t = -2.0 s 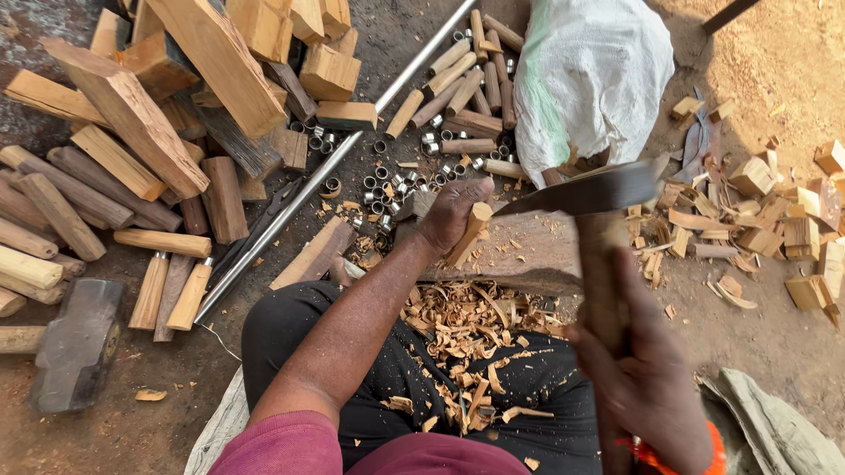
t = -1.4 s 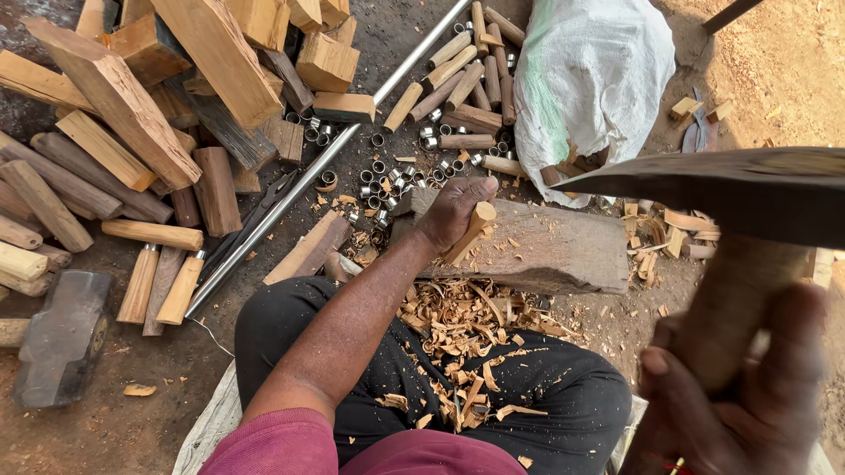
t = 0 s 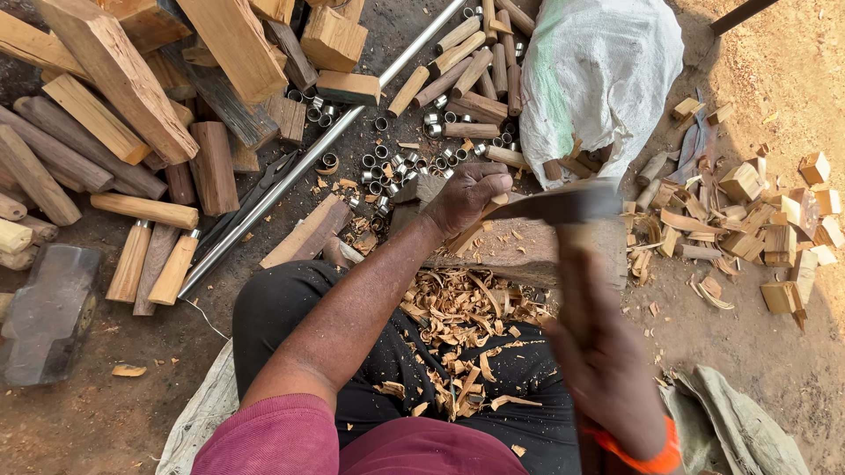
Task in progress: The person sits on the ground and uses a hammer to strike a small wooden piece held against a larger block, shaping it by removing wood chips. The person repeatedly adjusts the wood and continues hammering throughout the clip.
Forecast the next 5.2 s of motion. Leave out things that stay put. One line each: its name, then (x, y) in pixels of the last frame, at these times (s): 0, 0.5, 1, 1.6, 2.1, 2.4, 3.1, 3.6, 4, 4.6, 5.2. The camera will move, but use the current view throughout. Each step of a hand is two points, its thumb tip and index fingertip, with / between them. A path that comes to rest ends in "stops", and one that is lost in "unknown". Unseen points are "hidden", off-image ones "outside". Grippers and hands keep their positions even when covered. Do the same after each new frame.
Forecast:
adze hammer with wooden handle: (576, 248) (533, 244) (585, 246) (523, 252) (566, 243) (681, 276) (518, 262) (516, 260) (505, 258) (523, 265) (608, 263)
left hand: (508, 180)/(502, 201) (509, 182)/(503, 198) (512, 179)/(492, 199) (505, 169)/(493, 192) (508, 179)/(492, 201) (509, 178)/(497, 198) (502, 165)/(495, 187) (495, 152)/(493, 182) (492, 163)/(489, 188) (492, 165)/(492, 182) (499, 182)/(489, 206)
right hand: (577, 336)/(633, 263) (543, 335)/(583, 263) (577, 331)/(632, 261) (522, 324)/(547, 248) (565, 331)/(607, 254) (602, 337)/(705, 258) (519, 332)/(538, 256) (516, 325)/(536, 248) (518, 332)/(537, 260) (513, 332)/(537, 264) (570, 341)/(620, 266)

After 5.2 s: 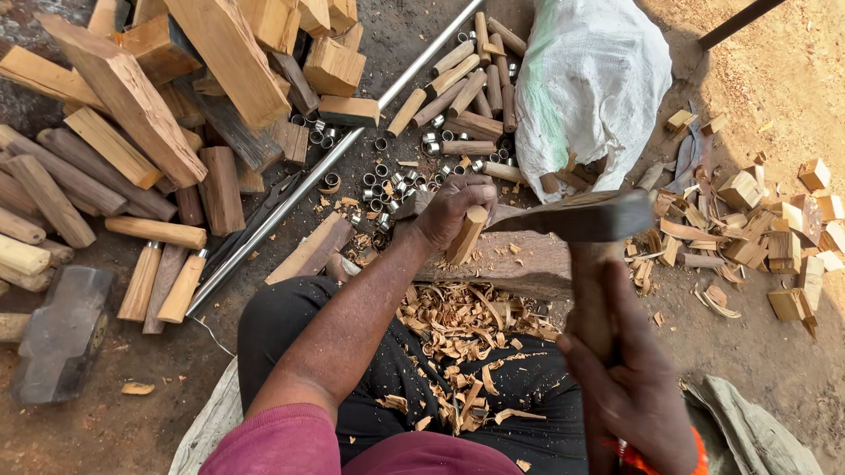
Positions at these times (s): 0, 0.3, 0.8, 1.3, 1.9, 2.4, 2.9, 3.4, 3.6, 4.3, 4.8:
adze hammer with wooden handle: (595, 269) (559, 259) (611, 265) (635, 284) (533, 257) (516, 253) (490, 269) (517, 254) (590, 270) (501, 270) (554, 258)
left hand: (488, 195)/(481, 219) (488, 196)/(485, 217) (489, 197)/(486, 216) (491, 196)/(490, 219) (504, 221)/(494, 216) (485, 181)/(486, 203) (477, 178)/(481, 201) (476, 176)/(476, 201) (474, 178)/(476, 204) (466, 174)/(467, 200) (476, 188)/(478, 211)
right hand: (562, 348)/(607, 272) (549, 337)/(585, 255) (569, 335)/(626, 255) (581, 351)/(653, 275) (536, 334)/(567, 254) (518, 324)/(541, 249) (498, 334)/(508, 263) (509, 323)/(530, 249) (555, 342)/(607, 266) (498, 328)/(514, 262) (535, 335)/(572, 254)

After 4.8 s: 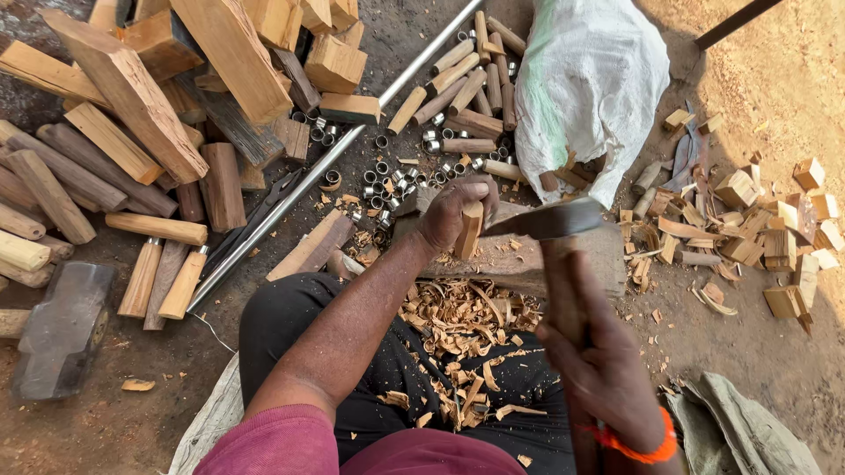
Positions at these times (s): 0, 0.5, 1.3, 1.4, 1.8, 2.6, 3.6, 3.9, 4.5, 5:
adze hammer with wooden handle: (558, 261) (611, 271) (509, 275) (566, 270) (547, 256) (504, 263) (494, 272) (536, 274) (513, 279) (529, 267)
left hand: (481, 192)/(482, 215) (488, 199)/(492, 216) (491, 207)/(487, 224) (487, 197)/(484, 217) (487, 197)/(484, 217) (483, 188)/(484, 209) (474, 173)/(476, 196) (474, 176)/(472, 205) (470, 169)/(472, 198) (481, 184)/(483, 210)
right hand: (539, 338)/(577, 257) (571, 336)/(634, 250) (513, 338)/(530, 262) (546, 343)/(581, 263) (541, 323)/(569, 241) (513, 336)/(536, 263) (496, 337)/(508, 262) (522, 333)/(549, 265) (508, 339)/(525, 268) (523, 335)/(542, 270)

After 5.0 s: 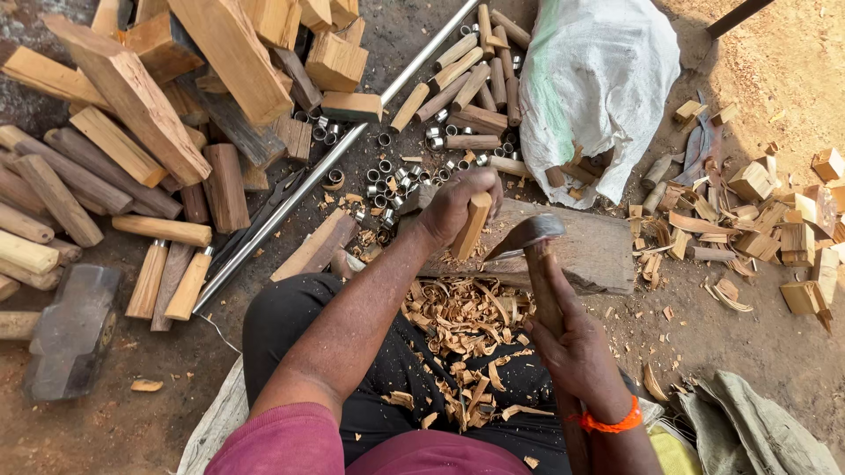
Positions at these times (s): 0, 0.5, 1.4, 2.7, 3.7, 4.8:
adze hammer with wooden handle: (539, 261) (571, 250) (557, 247) (503, 265) (528, 271) (510, 261)
left hand: (489, 177)/(492, 204) (498, 188)/(499, 216) (491, 180)/(494, 208) (480, 163)/(489, 193) (475, 165)/(479, 195) (483, 181)/(480, 207)
right hand: (532, 331)/(552, 265) (562, 329)/(600, 246) (543, 316)/(578, 241) (506, 328)/(522, 256) (517, 328)/(545, 262) (507, 323)/(528, 245)

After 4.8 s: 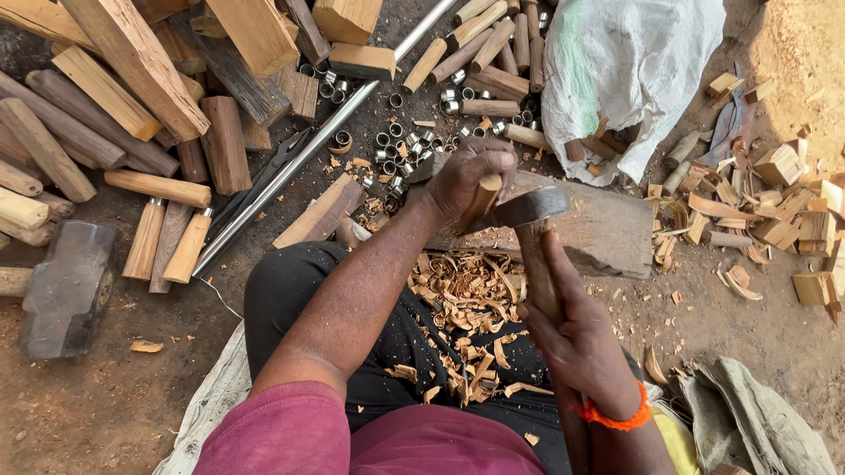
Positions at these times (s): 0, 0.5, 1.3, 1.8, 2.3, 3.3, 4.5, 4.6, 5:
adze hammer with wooden handle: (532, 244) (518, 249) (561, 259) (560, 252) (561, 255) (537, 232) (567, 243) (518, 238) (548, 240)
small carved wooden peg: (479, 203) (475, 208) (472, 185) (470, 181) (472, 185) (481, 197) stops
left hand: (506, 156)/(500, 184) (502, 151)/(496, 178) (470, 109)/(480, 141) (470, 108)/(478, 148) (475, 109)/(489, 150) (506, 155)/(499, 172) (503, 154)/(500, 173) (509, 156)/(502, 174) (504, 154)/(502, 166)
right hand: (524, 307)/(554, 227) (516, 312)/(538, 234) (537, 307)/(580, 245) (534, 304)/(578, 242) (536, 307)/(581, 246) (526, 300)/(559, 220) (541, 305)/(580, 226) (519, 302)/(542, 226) (535, 303)/(568, 223)

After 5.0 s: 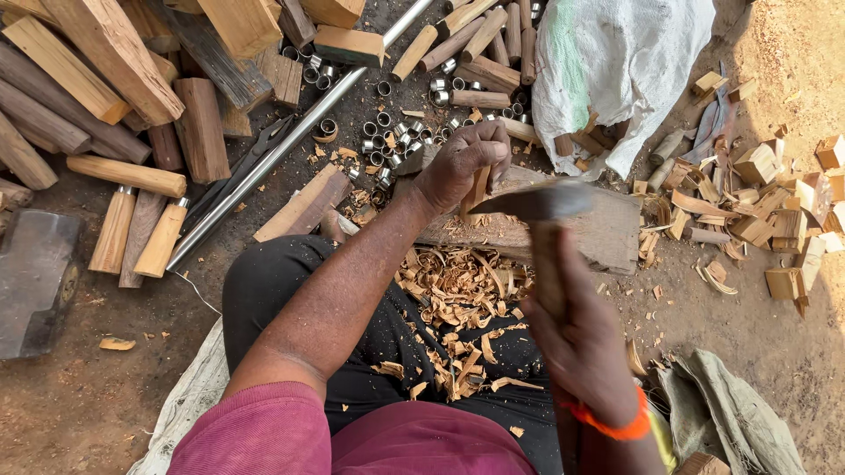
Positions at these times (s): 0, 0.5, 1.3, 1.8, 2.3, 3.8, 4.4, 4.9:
adze hammer with wooden handle: (547, 244) (520, 235) (572, 251) (524, 234) (522, 242) (576, 244) (532, 244) (532, 253)
left hand: (502, 151)/(499, 163) (501, 152)/(497, 167) (498, 142)/(491, 156) (496, 132)/(489, 146) (506, 135)/(487, 155) (492, 143)/(486, 164) (493, 130)/(483, 162) (458, 89)/(474, 147)
right hand: (530, 308)/(568, 228) (523, 302)/(553, 227) (544, 308)/(592, 235) (512, 295)/(543, 221) (511, 295)/(538, 223) (543, 302)/(594, 222) (515, 301)/(550, 233) (512, 304)/(548, 242)

